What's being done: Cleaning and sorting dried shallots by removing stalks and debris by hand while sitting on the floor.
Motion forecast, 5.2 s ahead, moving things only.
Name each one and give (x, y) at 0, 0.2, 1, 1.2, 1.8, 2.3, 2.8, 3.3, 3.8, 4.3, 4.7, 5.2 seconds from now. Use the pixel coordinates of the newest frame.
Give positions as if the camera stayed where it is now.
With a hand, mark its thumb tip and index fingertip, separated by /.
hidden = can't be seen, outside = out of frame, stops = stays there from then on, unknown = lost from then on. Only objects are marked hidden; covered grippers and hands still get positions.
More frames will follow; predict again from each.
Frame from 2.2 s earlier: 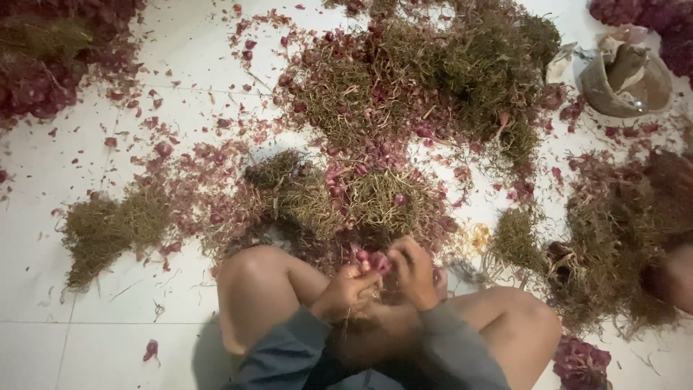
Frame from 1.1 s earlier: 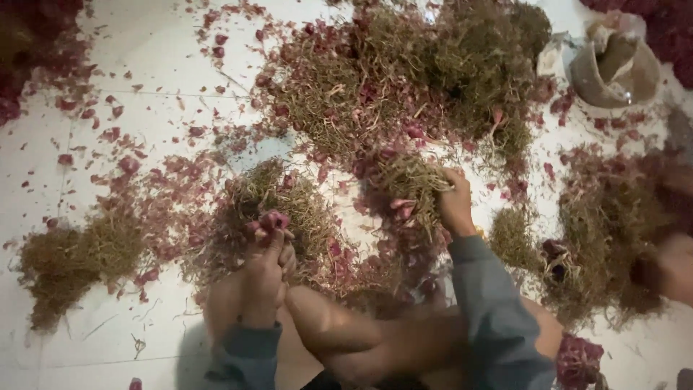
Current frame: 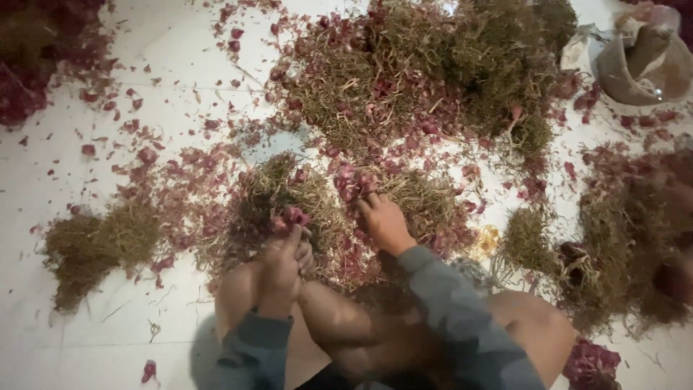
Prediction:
bunch of red shallots with stalks: (290, 224) (291, 223) (313, 228) (329, 234) (350, 251) (359, 257) (358, 256) (360, 262) (321, 239) (329, 235) (326, 241) (346, 248)
shallot with dried stalk: (363, 199) (376, 209) (605, 185) (494, 223) (370, 255) hidden hidden hidden hidden hidden hidden hidden
shallot with dried stalk: hidden hidden hidden hidden hidden hidden hidden hidden (351, 199) (454, 173) (489, 185) (358, 240)
left hand: (291, 226)/(307, 237) (295, 224)/(312, 235) (319, 234)/(334, 243) (334, 235)/(347, 246) (358, 255)/(359, 256) (360, 257)/(355, 273) (361, 254)/(360, 271) (370, 262)/(367, 287) (325, 243)/(339, 251) (333, 239)/(347, 247) (330, 245)/(344, 252) (351, 251)/(357, 260)
right hand: (361, 219)/(359, 202) (368, 216)/(371, 198) (641, 186)/(610, 190) (518, 210)/(474, 215) (378, 247)/(368, 245) (390, 237)/(389, 240) (370, 266)/(370, 249) (371, 256)/(367, 248) (357, 219)/(357, 208) (434, 174)/(447, 166) (478, 190)/(472, 187) (354, 249)/(356, 252)

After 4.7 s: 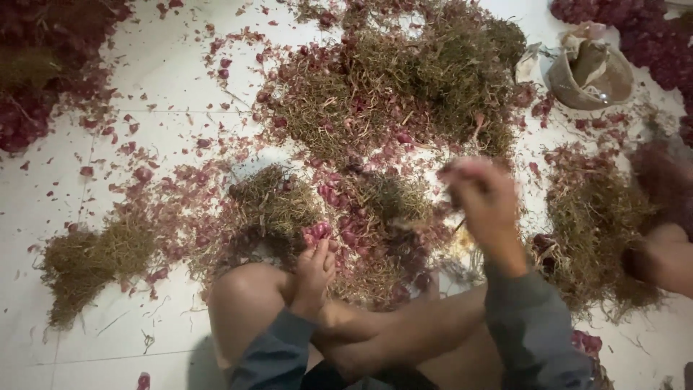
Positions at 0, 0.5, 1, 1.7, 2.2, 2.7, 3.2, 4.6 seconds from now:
bunch of red shallots with stalks: (317, 236) (336, 241) (333, 241) (313, 234) (295, 222) (344, 259) (358, 268) (304, 233)
shallot with dried stalk: (461, 170) (348, 232) hidden hidden hidden hidden hidden hidden
left hand: (322, 239)/(335, 246) (341, 246)/(348, 255) (336, 250)/(351, 257) (310, 235)/(326, 245) (292, 223)/(311, 236) (354, 264)/(350, 277) (364, 271)/(354, 295) (307, 235)/(325, 252)
right hand: (452, 175)/(447, 173) (344, 240)/(346, 244) (344, 264)/(343, 238) (346, 273)/(340, 264) (395, 270)/(400, 278) (350, 266)/(346, 246) (365, 248)/(367, 253) (352, 239)/(349, 232)

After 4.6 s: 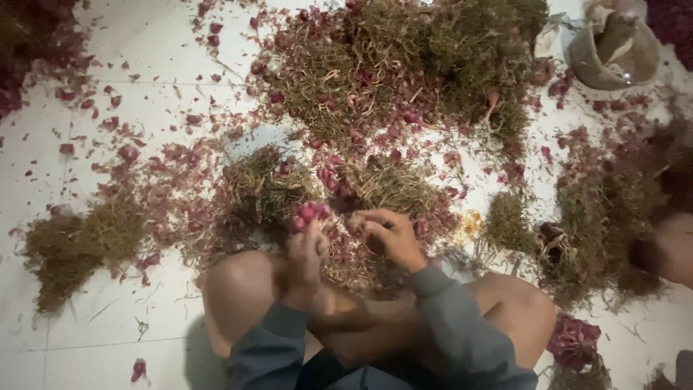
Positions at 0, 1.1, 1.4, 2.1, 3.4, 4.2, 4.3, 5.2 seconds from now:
bunch of red shallots with stalks: (310, 218) (330, 228) (325, 228) (311, 213) (348, 227) (349, 236) (350, 236) (353, 241)
left hand: (313, 220)/(331, 238) (368, 245)/(346, 227) (355, 242)/(332, 220) (327, 203)/(321, 207) (343, 232)/(359, 245) (357, 246)/(366, 257) (355, 245)/(363, 257) (359, 246)/(358, 259)
right hand: (359, 225)/(357, 217) (403, 190)/(406, 192) (381, 221)/(366, 201) (367, 241)/(370, 193) (358, 247)/(352, 257) (363, 277)/(357, 271) (364, 275)/(359, 273) (371, 250)/(373, 249)

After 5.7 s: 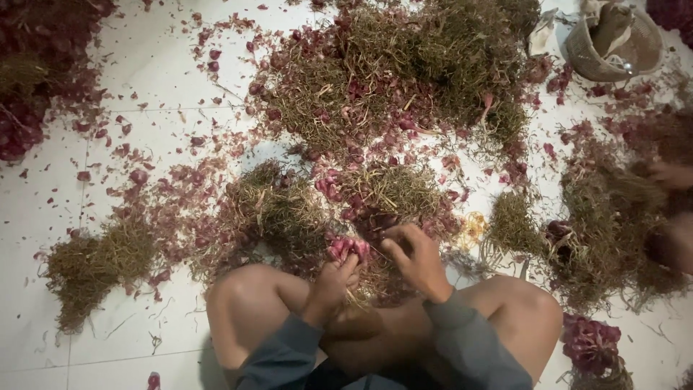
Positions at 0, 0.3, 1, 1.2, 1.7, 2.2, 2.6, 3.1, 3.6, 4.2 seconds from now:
bunch of red shallots with stalks: (348, 253) (348, 256) (361, 263) (361, 272) (361, 262) (367, 264) (367, 272) (364, 262) (362, 262) (357, 265)
left hand: (357, 245)/(353, 272) (360, 257)/(356, 273) (375, 268)/(369, 284) (371, 283)/(373, 287) (372, 265)/(362, 280) (382, 286)/(382, 274) (375, 299)/(380, 285) (363, 285)/(367, 289) (367, 288)/(373, 295) (355, 286)/(361, 286)
right hand: (383, 246)/(384, 239) (365, 258)/(374, 265) (367, 247)/(369, 233) (359, 254)/(358, 259) (374, 250)/(366, 228) (354, 263)/(353, 251) (355, 289)/(354, 277) (352, 278)/(350, 262) (344, 277)/(346, 256) (342, 275)/(341, 265)

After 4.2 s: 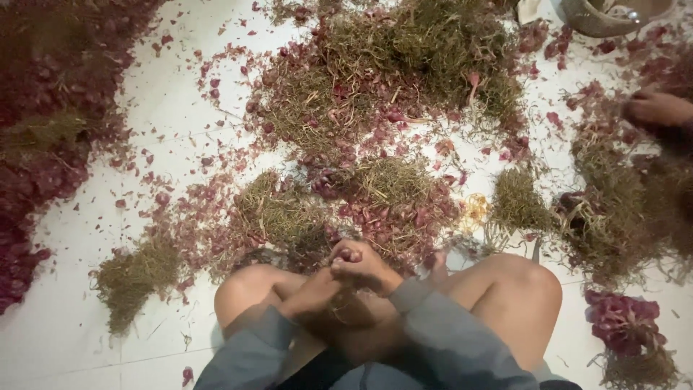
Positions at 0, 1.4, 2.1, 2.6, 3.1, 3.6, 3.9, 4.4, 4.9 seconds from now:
bunch of red shallots with stalks: (349, 259) (366, 227) (360, 241) (296, 233) (292, 231) (312, 229) (323, 232) (312, 227) (314, 228)
shallot with dried stalk: hidden hidden hidden (316, 191) (320, 198) (356, 219) (343, 241) (368, 165) (364, 225)
left hand: (347, 279)/(357, 279) (377, 276)/(338, 206) (363, 266)/(353, 280) (297, 233)/(308, 246) (291, 231)/(305, 237) (315, 231)/(328, 238) (333, 234)/(338, 245) (320, 228)/(331, 236) (319, 231)/(331, 236)
right hand: (332, 269)/(333, 260) (351, 249)/(354, 231) (346, 250)/(352, 241) (321, 198)/(319, 192) (325, 205)/(316, 189) (358, 208)/(358, 208) (338, 249)/(336, 229) (363, 160)/(357, 149) (370, 209)/(364, 218)

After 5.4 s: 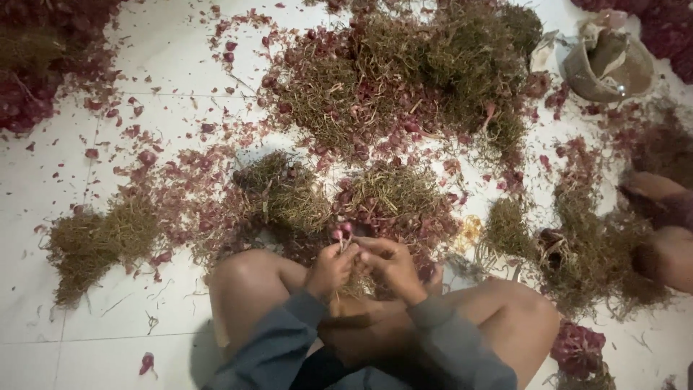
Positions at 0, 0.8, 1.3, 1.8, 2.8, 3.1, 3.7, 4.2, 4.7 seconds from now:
left hand: (364, 239)/(357, 251) (354, 242)/(348, 253) (358, 247)/(355, 252) (360, 253)/(359, 256) (359, 252)/(358, 256) (356, 245)/(355, 250) (357, 251)/(355, 250) (361, 241)/(358, 245) (348, 227)/(347, 239)
right hand: (362, 257)/(361, 241) (369, 252)/(367, 248) (368, 254)/(367, 255) (371, 255)/(366, 254) (372, 258)/(368, 245) (363, 264)/(366, 255) (370, 260)/(369, 261) (352, 271)/(362, 237) (347, 273)/(351, 258)

